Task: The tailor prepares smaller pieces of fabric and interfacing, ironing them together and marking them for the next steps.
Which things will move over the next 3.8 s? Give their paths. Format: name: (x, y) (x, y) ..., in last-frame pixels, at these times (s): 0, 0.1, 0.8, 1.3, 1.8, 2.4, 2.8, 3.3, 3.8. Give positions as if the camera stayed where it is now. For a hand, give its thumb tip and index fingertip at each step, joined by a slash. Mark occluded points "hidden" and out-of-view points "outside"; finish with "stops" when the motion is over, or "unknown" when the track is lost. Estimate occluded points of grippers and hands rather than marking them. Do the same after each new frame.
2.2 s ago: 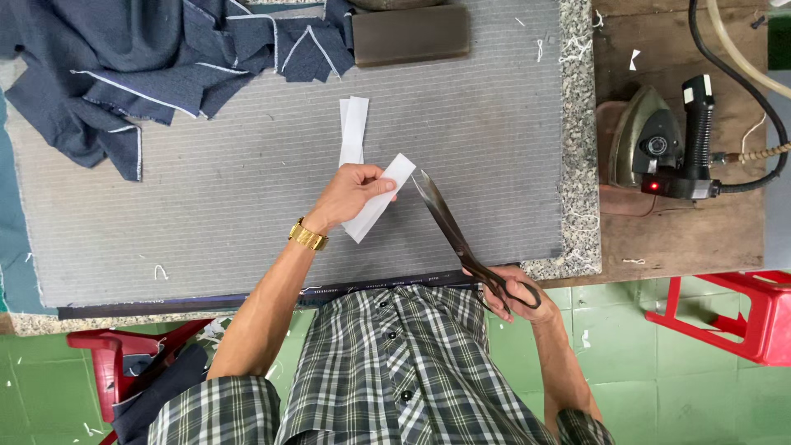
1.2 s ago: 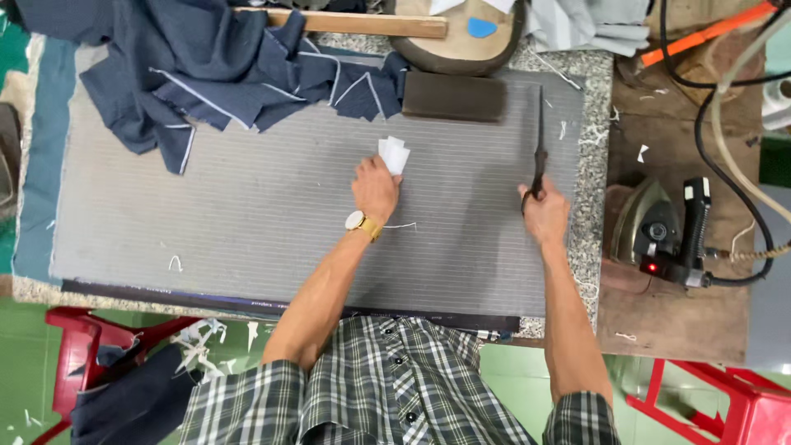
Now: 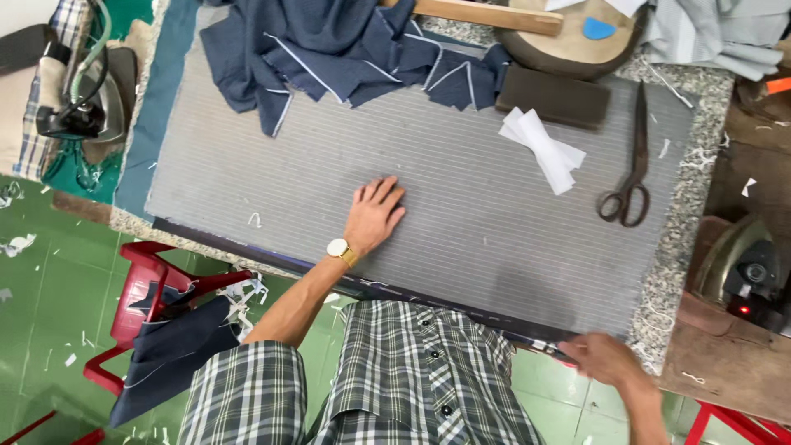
narrow navy fabric piece: (303, 69) (303, 69) (312, 78) (300, 70) (464, 226) (453, 237) (457, 245) stops
left hand: (404, 209)/(403, 189) (385, 191)/(378, 172) (337, 82)/(329, 91) (333, 77)/(327, 77) (439, 247)/(459, 240) (421, 241)/(426, 240) (423, 265)/(432, 248) (290, 124)/(271, 112) (258, 111)/(255, 115)
right hand: (557, 346)/(567, 348) (566, 329)/(567, 322) (443, 219)/(452, 199) (401, 228)/(400, 218) (539, 247)/(544, 233) (486, 252)/(497, 261) (490, 264)/(492, 259) (507, 260)/(511, 255) (509, 258)/(512, 254)

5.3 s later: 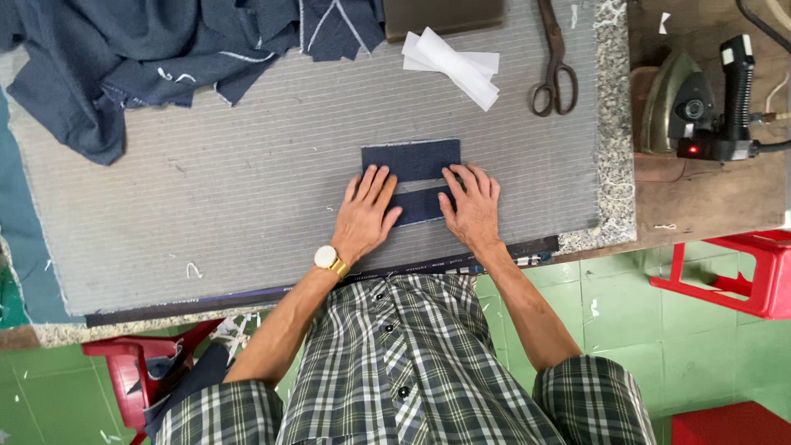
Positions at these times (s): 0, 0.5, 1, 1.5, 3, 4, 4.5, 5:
white interfacing strip: (460, 62) (460, 62) (451, 64) (474, 36) (414, 200) (423, 196) (426, 221) (426, 221)
left hand: (401, 207)/(395, 177) (390, 195)/(374, 169) (387, 198)/(371, 169) (388, 194)/(374, 170) (382, 206)/(378, 195) (428, 202)/(427, 188) (441, 160)/(434, 140) (452, 156)/(446, 141)
right hand: (441, 193)/(443, 171) (490, 106)/(489, 95) (488, 63)/(487, 58) (508, 47)/(508, 41) (457, 197)/(458, 190) (455, 199)/(450, 195) (681, 97)/(698, 83) (706, 85)/(725, 99)

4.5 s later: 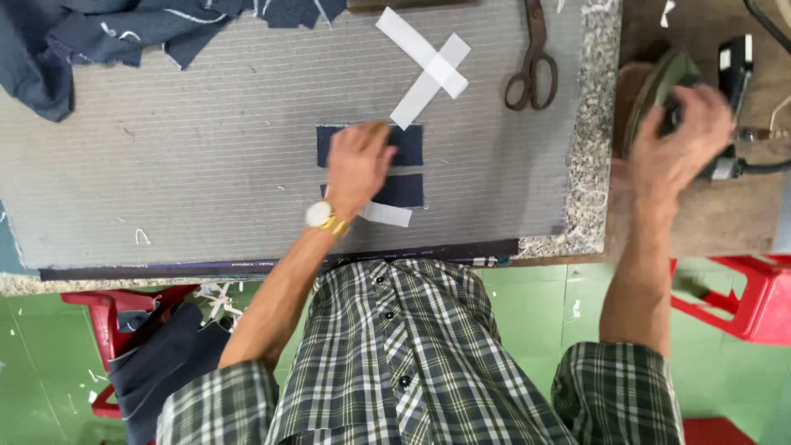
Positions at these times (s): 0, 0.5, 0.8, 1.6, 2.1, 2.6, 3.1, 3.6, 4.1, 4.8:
white interfacing strip: (371, 211) (371, 211) (373, 216) (225, 162) (225, 162) (225, 162) (225, 162) (229, 159) (230, 153) (366, 189)
steam iron with black handle: (686, 117) (680, 132) (688, 131) (455, 188) (389, 188) (424, 178) (394, 178) (306, 181) (385, 176) (508, 179)
left hand: (396, 150)/(391, 128) (404, 148)/(401, 130) (383, 223)/(379, 207) (327, 200)/(320, 163) (334, 201)/(321, 161) (354, 191)/(339, 145) (339, 184)/(325, 142) (232, 173)/(207, 150) (230, 172)/(219, 163) (367, 192)/(370, 177)
right hand: (660, 106)/(677, 92) (705, 92)/(723, 110) (705, 84)/(710, 113) (425, 165)/(463, 138) (348, 165)/(385, 140) (402, 141)/(431, 133) (358, 153)/(385, 135) (251, 162)/(274, 143) (346, 157)/(371, 138) (486, 149)/(506, 128)

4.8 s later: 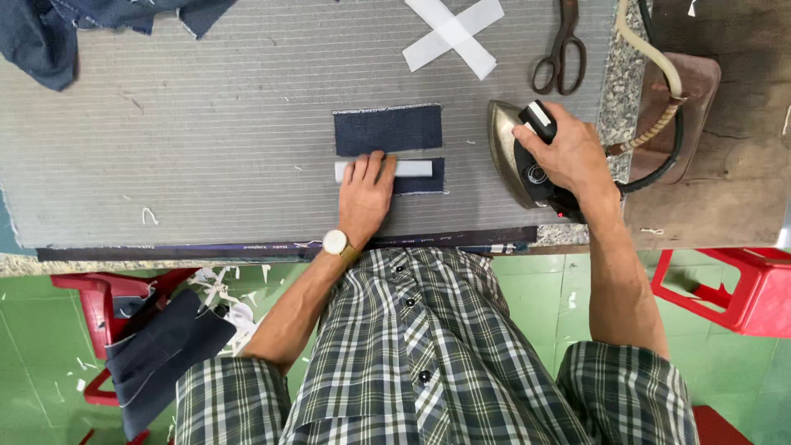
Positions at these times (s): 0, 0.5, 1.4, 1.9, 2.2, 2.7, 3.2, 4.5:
left hand: (388, 171)/(392, 156) (418, 215)/(401, 178) stops
right hand: (515, 129)/(534, 108) (510, 133)/(524, 110) (512, 133)/(528, 113) (512, 135)/(527, 113) (511, 134)/(528, 114) (510, 135)/(527, 115) (511, 135)/(528, 113) (503, 146)/(526, 113)

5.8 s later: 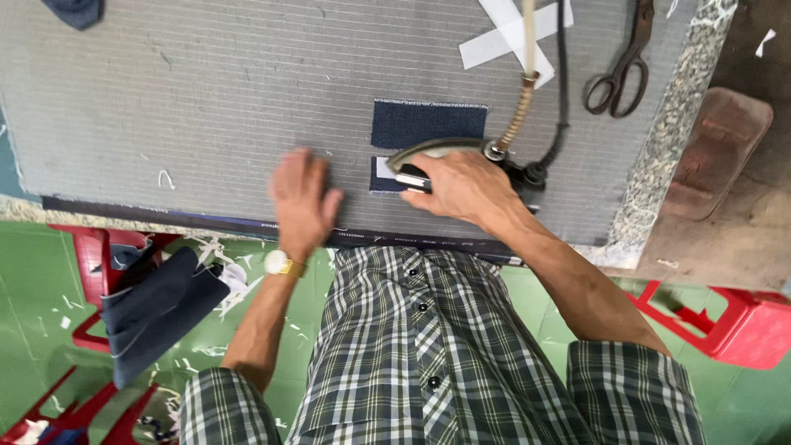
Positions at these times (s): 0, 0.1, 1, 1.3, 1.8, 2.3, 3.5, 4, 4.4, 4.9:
white interfacing strip: (514, 37) (514, 37) (514, 37) outside (370, 8) (228, 97) (239, 88) (253, 23) stops
steam iron with black handle: (457, 171) (452, 167) (555, 170) (565, 165) (546, 154) (404, 165) (463, 161) (420, 191) (465, 137) (452, 127)
dark brown rectangular block: hidden hidden outside outside hidden hidden hidden (432, 20) (373, 69) (299, 130)
left hand: (342, 190)/(325, 159) (313, 177)/(293, 150) (410, 52)/(398, 42) outside (338, 52)/(342, 51) (229, 129)/(214, 114) (277, 131)/(269, 106) (392, 60)/(385, 13) unknown
right hand: (407, 195)/(414, 174) (397, 197)/(406, 175) (492, 203)/(504, 188) (514, 197)/(518, 178) (492, 196)/(506, 171) (345, 216)/(358, 188) (403, 201)/(419, 185) (377, 232)/(388, 217) (415, 180)/(417, 153) (397, 173)/(406, 145)

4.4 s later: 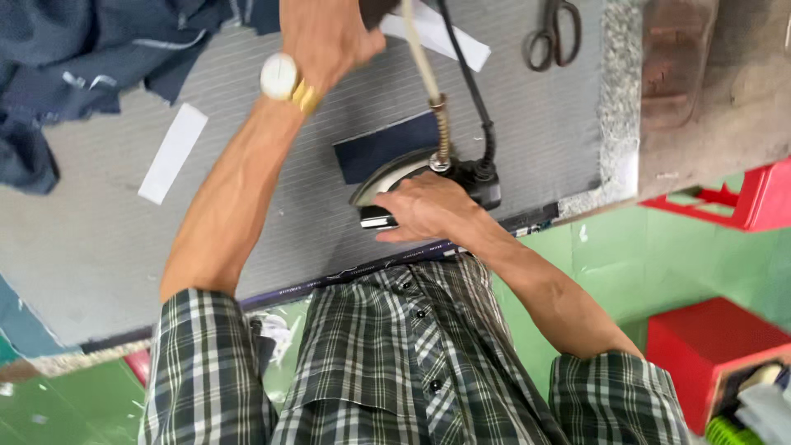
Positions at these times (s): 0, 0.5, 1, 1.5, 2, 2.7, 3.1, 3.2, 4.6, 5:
white interfacing strip: (173, 153) (173, 153) (173, 153) (173, 153) (173, 153) (190, 108) (226, 103) (228, 104) (432, 132) (446, 131)
steam iron with black handle: (423, 192) (410, 184) (407, 186) (539, 167) (552, 171) (369, 154) (452, 138) (477, 141) (570, 164) (569, 161)
dark brown rectangular block: (339, 130) (274, 193) (308, 213) (422, 171) (337, 186) (207, 206) stops
right hand: (380, 236)/(382, 209) (363, 231)/(371, 203) (373, 228)/(387, 208) (490, 179)/(517, 166) (516, 171)/(541, 155) (310, 168)/(332, 148) (399, 136)/(426, 132) (423, 135)/(451, 133) (535, 146)/(562, 144) (537, 148)/(561, 145)

